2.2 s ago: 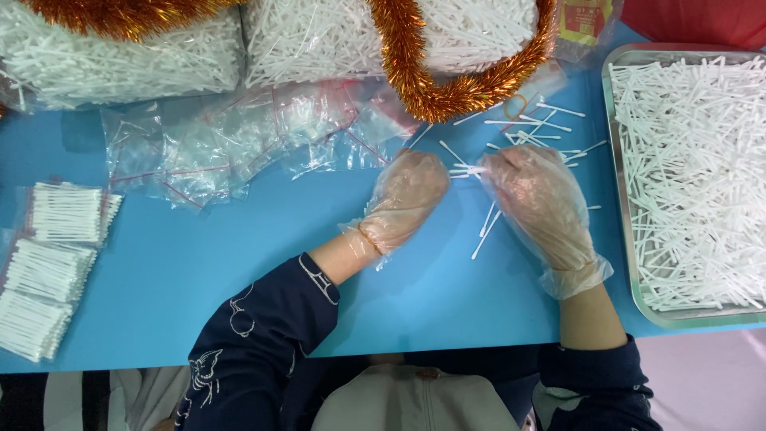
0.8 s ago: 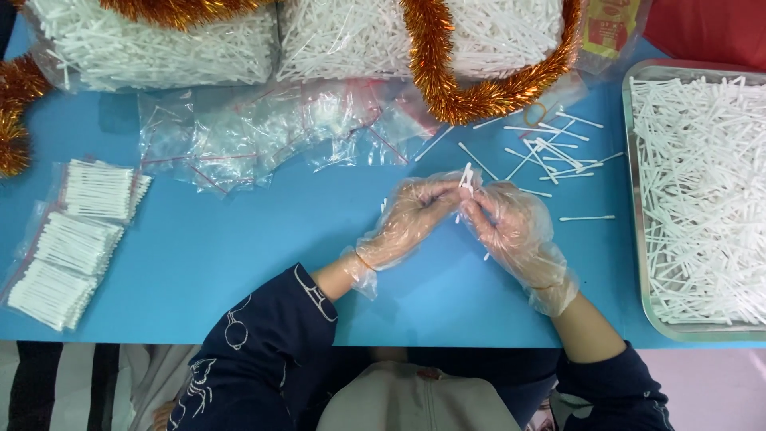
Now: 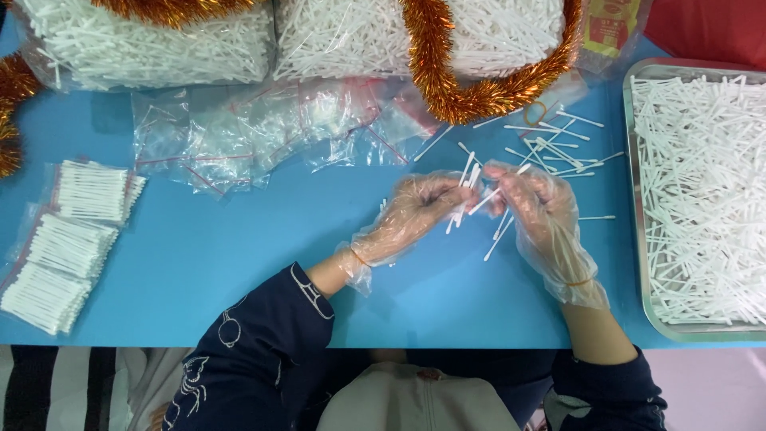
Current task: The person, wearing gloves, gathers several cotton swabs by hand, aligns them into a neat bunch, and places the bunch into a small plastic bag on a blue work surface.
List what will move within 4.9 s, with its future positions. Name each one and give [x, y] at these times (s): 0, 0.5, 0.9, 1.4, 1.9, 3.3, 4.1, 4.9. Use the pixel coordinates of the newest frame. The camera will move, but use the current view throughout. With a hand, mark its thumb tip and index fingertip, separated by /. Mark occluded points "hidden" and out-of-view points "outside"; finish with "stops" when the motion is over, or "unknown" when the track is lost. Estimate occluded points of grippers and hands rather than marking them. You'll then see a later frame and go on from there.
bunch of white cotton swabs: [464, 195] [469, 202] [482, 196] [462, 185] [473, 182] [459, 174] [455, 211] [388, 234]
left hand: [473, 181]/[477, 193] [478, 211]/[480, 216] [475, 218]/[485, 211] [457, 197]/[455, 212] [469, 194]/[485, 186] [466, 182]/[475, 186] [453, 220]/[458, 220] [390, 291]/[365, 204]
right hand: [500, 182]/[493, 201] [471, 198]/[483, 196] [495, 182]/[503, 178] [475, 219]/[461, 201] [478, 205]/[480, 184] [461, 218]/[465, 204] [468, 215]/[465, 195] [421, 227]/[408, 192]

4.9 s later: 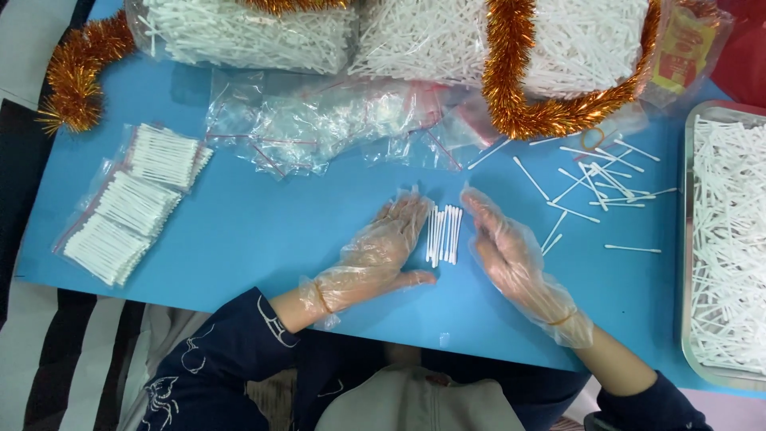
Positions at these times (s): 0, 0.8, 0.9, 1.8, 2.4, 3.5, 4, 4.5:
bunch of white cotton swabs: [444, 235] [443, 227] [442, 227] [441, 229] [436, 238] [450, 249] stops
small bunch of white cotton swabs: hidden hidden hidden hidden hidden [569, 193] [567, 196] [587, 186]
left hand: [439, 290]/[425, 204] [448, 276]/[450, 252] [445, 269]/[445, 258] [438, 267]/[438, 240] [427, 252]/[432, 222] [556, 176]/[548, 183] [562, 181]/[544, 202] [607, 194]/[618, 136]
right hand: [473, 233]/[466, 198] [475, 244]/[444, 225] [478, 242]/[445, 228] [463, 254]/[473, 245] [443, 254]/[451, 232] [570, 214]/[569, 197] [552, 215]/[560, 212] [584, 200]/[577, 203]

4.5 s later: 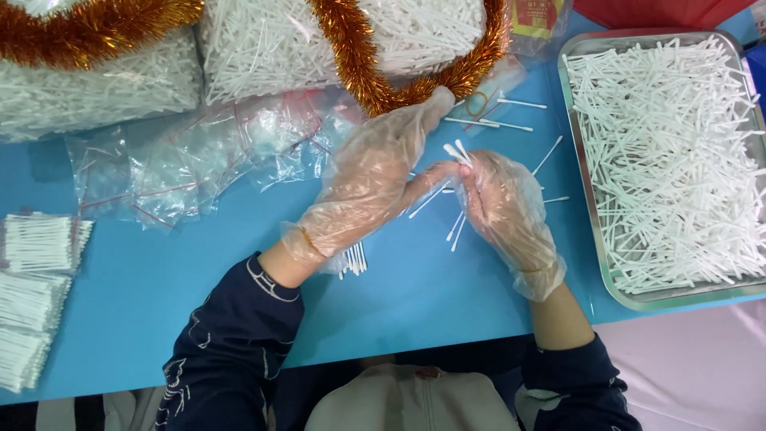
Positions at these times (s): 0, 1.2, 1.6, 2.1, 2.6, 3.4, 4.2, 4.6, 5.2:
small bunch of white cotton swabs: [461, 157] [411, 202] [417, 174] [407, 190] [413, 151] [417, 201] [399, 196] [386, 221] [346, 244]
left hand: [457, 167]/[446, 107] [421, 200]/[425, 198] [404, 185]/[411, 178] [406, 202]/[420, 185] [407, 165]/[418, 154] [420, 209]/[430, 210] [408, 205]/[410, 213] [382, 216]/[403, 208] [338, 263]/[358, 232]
right hand: [459, 173]/[460, 174] [426, 200]/[423, 192] [454, 189]/[463, 170] [430, 197]/[433, 181] [456, 174]/[456, 164] [419, 207]/[422, 181] [406, 212]/[404, 191] [427, 253]/[412, 228] [354, 272]/[323, 272]

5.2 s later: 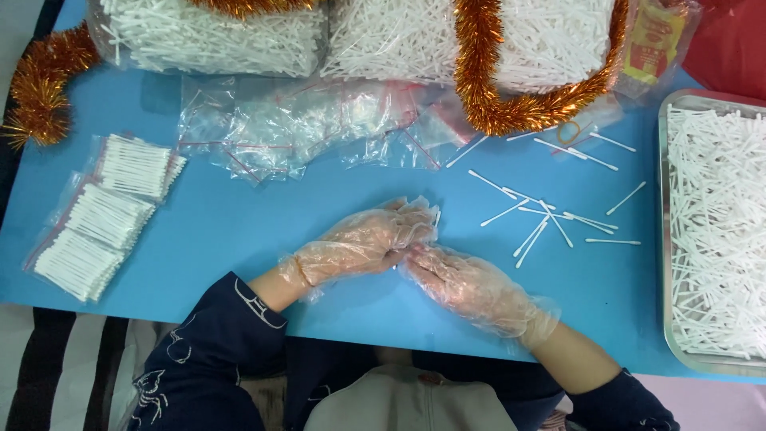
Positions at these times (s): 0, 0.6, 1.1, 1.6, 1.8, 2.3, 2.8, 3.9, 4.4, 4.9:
small bunch of white cotton swabs: hidden [535, 203] [531, 208] [533, 193] [553, 173] [570, 166] [523, 194] [533, 204] [534, 212] [499, 194]
left hand: [410, 251]/[435, 226] [504, 218]/[491, 195] [495, 171]/[499, 178] [484, 188]/[482, 199] [514, 219]/[507, 227] [559, 179]/[569, 180] [534, 201]/[544, 194] [519, 221]/[538, 216] [519, 226]/[536, 225] [483, 194]/[497, 201]
right hand: [429, 262]/[403, 254] [543, 210]/[548, 184] [551, 221]/[552, 219] [544, 214]/[554, 216] [561, 202]/[565, 202] [560, 191]/[549, 207] [516, 209]/[526, 221] [533, 204]/[524, 207] [540, 201]/[531, 207] [509, 226]/[498, 212]

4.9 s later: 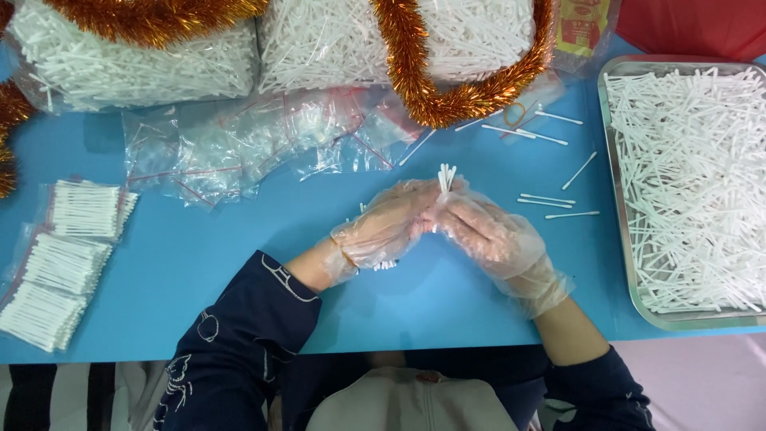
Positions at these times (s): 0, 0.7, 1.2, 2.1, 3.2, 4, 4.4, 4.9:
bunch of white cotton swabs: [383, 260] [383, 260] [383, 260] [358, 240] [287, 266] stops
small bunch of white cotton swabs: [444, 189] [445, 180] [436, 199] [379, 231] hidden hidden hidden hidden
small clear plastic zip bag: [341, 156] [341, 156] [341, 156] [341, 156] [341, 156] [360, 155] [357, 175] [348, 213]
left hand: [432, 191]/[448, 195] [449, 184]/[465, 179] [445, 212]/[453, 197] [351, 253]/[365, 213] [336, 238]/[320, 193] [342, 202]/[339, 178] [355, 221]/[305, 163] [364, 239]/[344, 191]
right hand: [455, 219]/[441, 207] [451, 224]/[452, 190] [454, 208]/[445, 195] [386, 284]/[363, 277] [373, 242]/[358, 198] [367, 147]/[382, 160] [365, 184]/[371, 187] [355, 222]/[358, 222]

